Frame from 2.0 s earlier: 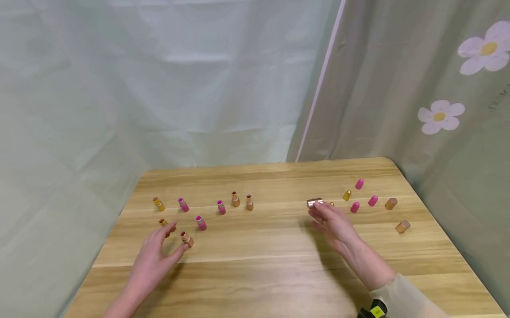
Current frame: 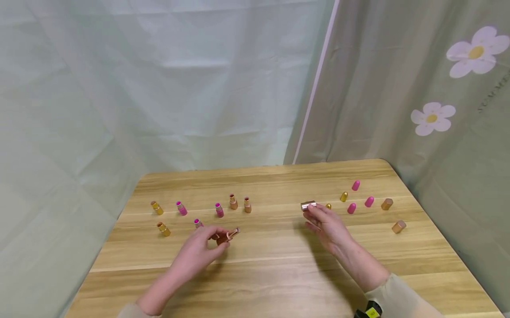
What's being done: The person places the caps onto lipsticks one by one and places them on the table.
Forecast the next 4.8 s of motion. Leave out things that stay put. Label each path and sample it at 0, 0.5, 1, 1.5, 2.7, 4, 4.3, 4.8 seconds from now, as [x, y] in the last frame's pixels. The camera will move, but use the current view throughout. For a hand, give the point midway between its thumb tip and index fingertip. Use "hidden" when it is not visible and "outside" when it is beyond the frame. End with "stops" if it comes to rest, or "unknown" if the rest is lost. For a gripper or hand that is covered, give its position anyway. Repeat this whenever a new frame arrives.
rose-gold lipstick cap: [308, 205] [308, 205] [306, 205] [298, 208] [287, 215] [289, 205] [290, 189] [290, 177]
rose-gold lipstick tube: [228, 236] [250, 228] [264, 219] [271, 216] [275, 219] [280, 216] [286, 199] [288, 185]
left hand: [220, 242] [240, 232] [254, 223] [262, 220] [269, 222] [268, 223] [267, 239] [265, 244]
right hand: [299, 207] [299, 207] [298, 207] [290, 210] [280, 216] [276, 211] [280, 195] [281, 181]

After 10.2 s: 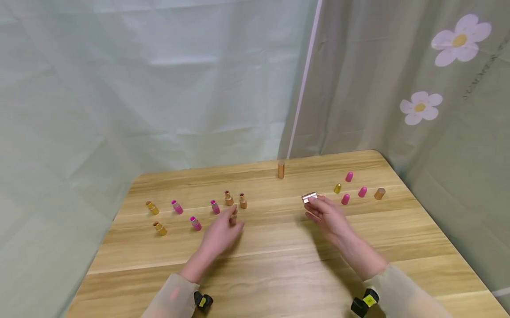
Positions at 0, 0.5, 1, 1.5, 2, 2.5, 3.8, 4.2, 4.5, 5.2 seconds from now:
rose-gold lipstick cap: [310, 197] [306, 197] [306, 196] [304, 196] [303, 198] [302, 198] [292, 199] [286, 200] [283, 200] [280, 201]
rose-gold lipstick tube: [243, 201] [243, 201] [248, 203] [258, 211] [258, 210] [258, 210] [267, 204] stops
left hand: [231, 214] [234, 204] [240, 206] [250, 215] [252, 215] [251, 215] [257, 207] stops
right hand: [301, 199] [297, 198] [297, 198] [297, 198] [295, 200] [295, 199] [283, 200] [278, 202] [275, 202] [270, 203]

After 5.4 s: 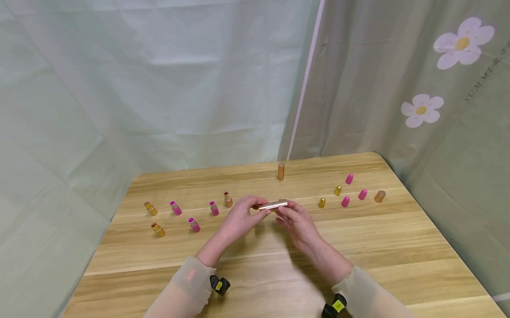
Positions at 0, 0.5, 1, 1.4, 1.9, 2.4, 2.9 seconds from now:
rose-gold lipstick cap: [280, 204] [278, 203] [277, 200] [274, 202] [273, 192] [266, 176] [261, 170]
rose-gold lipstick tube: [267, 207] [271, 209] [274, 208] [273, 209] [273, 199] [267, 183] [262, 176]
left hand: [261, 210] [263, 214] [266, 209] [265, 208] [264, 199] [258, 184] [253, 178]
right hand: [270, 205] [271, 204] [281, 199] [290, 202] [296, 202] [301, 203] [299, 208]

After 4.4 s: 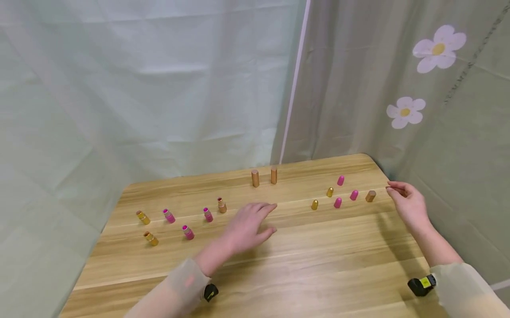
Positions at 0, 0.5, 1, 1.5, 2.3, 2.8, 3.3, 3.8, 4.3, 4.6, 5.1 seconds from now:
rose-gold lipstick cap: [371, 196] [371, 196] [370, 195] [369, 196] [370, 182] [339, 185] [308, 197] [303, 199] [301, 202] stops
rose-gold lipstick tube: [222, 206] [222, 206] [222, 206] [222, 206] [222, 206] [222, 206] [222, 206] [222, 206] [222, 203] [222, 203] [242, 209]
left hand: [268, 217] [282, 241] [287, 251] [288, 252] unknown
right hand: [380, 186] [372, 192] [364, 193] [362, 195] [362, 182] [330, 187] [301, 199] [295, 203] stops

